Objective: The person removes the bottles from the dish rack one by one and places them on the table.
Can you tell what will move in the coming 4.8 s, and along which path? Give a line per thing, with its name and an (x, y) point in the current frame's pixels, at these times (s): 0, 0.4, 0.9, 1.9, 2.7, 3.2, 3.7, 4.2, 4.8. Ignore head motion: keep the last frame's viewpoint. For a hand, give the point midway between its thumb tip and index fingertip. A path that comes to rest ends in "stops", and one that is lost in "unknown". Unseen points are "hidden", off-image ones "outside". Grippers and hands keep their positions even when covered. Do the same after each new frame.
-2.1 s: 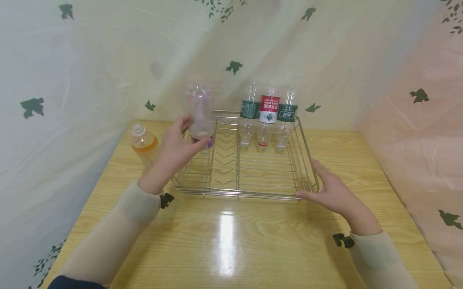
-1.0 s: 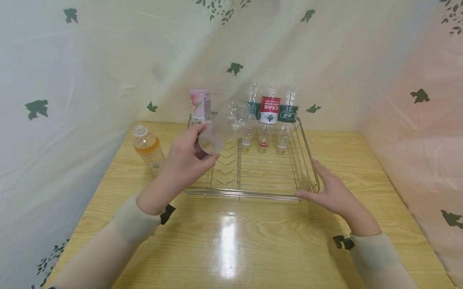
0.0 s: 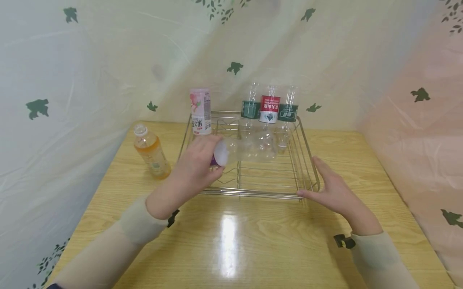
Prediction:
clear bottle with purple label: (230, 150) (232, 152) (236, 156) (243, 163) (245, 163) (248, 160) (257, 156) (273, 150) (298, 138)
left hand: (223, 153) (227, 154) (232, 154) (234, 159) (238, 161) (240, 163) (223, 157) (209, 160) (196, 162)
right hand: (307, 174) (305, 171) (296, 168) (258, 169) (258, 166) (265, 163) (277, 160) (292, 157) (313, 150)

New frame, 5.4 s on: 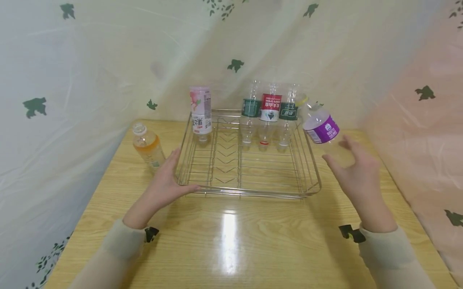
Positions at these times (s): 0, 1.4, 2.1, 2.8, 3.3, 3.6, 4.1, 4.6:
clear bottle with purple label: (326, 132) (343, 153) (339, 152) stops
right hand: (334, 146) (333, 157) (328, 160) (341, 151) (354, 143) (358, 138) (362, 133) (362, 127)

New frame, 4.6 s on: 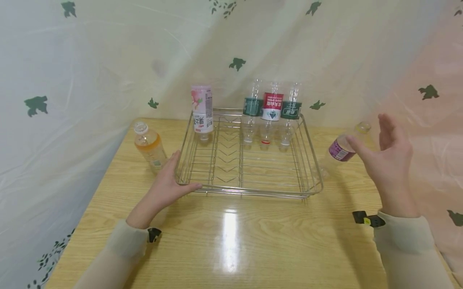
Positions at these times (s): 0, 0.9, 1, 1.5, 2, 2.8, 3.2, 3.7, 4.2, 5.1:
right hand: (365, 126) (327, 125) (323, 124) (303, 120) (282, 116) (252, 112) (243, 113) (230, 113) (217, 115) (211, 114)

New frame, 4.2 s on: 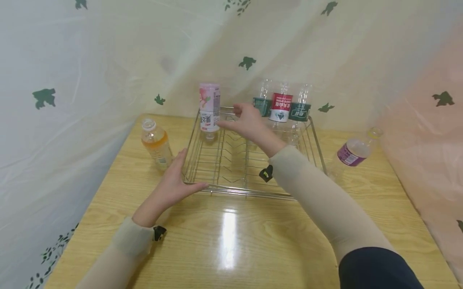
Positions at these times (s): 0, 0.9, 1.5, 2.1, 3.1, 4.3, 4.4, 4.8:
bottle with pink peach label: (210, 112) (210, 112) (210, 112) (209, 112) (208, 110) (210, 105) stops
right hand: (226, 114) (218, 113) (212, 116) (208, 117) (208, 117) (211, 113) stops

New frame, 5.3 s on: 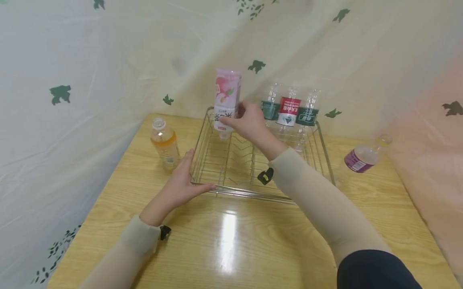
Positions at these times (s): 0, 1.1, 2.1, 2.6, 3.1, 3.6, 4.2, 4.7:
bottle with pink peach label: (227, 104) (239, 109) (250, 123) (256, 131) (259, 140) (258, 148) (260, 153) (260, 157)
right hand: (226, 114) (238, 120) (252, 132) (258, 141) (263, 150) (265, 158) (267, 161) (268, 166)

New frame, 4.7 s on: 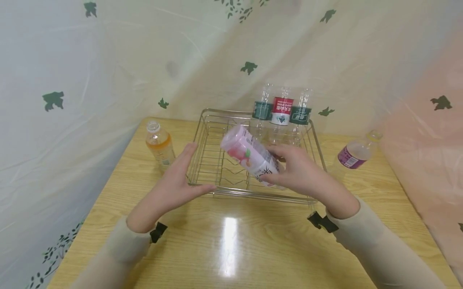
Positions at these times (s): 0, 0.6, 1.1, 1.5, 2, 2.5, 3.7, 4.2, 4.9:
bottle with pink peach label: (253, 156) (257, 164) (256, 171) (256, 180) (256, 184) (257, 188) (255, 188) (249, 186) (238, 177)
left hand: (208, 163) (216, 163) (224, 164) (233, 168) (243, 176) (246, 186) (244, 192) (236, 189) (226, 181)
right hand: (262, 165) (265, 171) (265, 176) (265, 182) (265, 187) (263, 189) (261, 188) (268, 176) (286, 168)

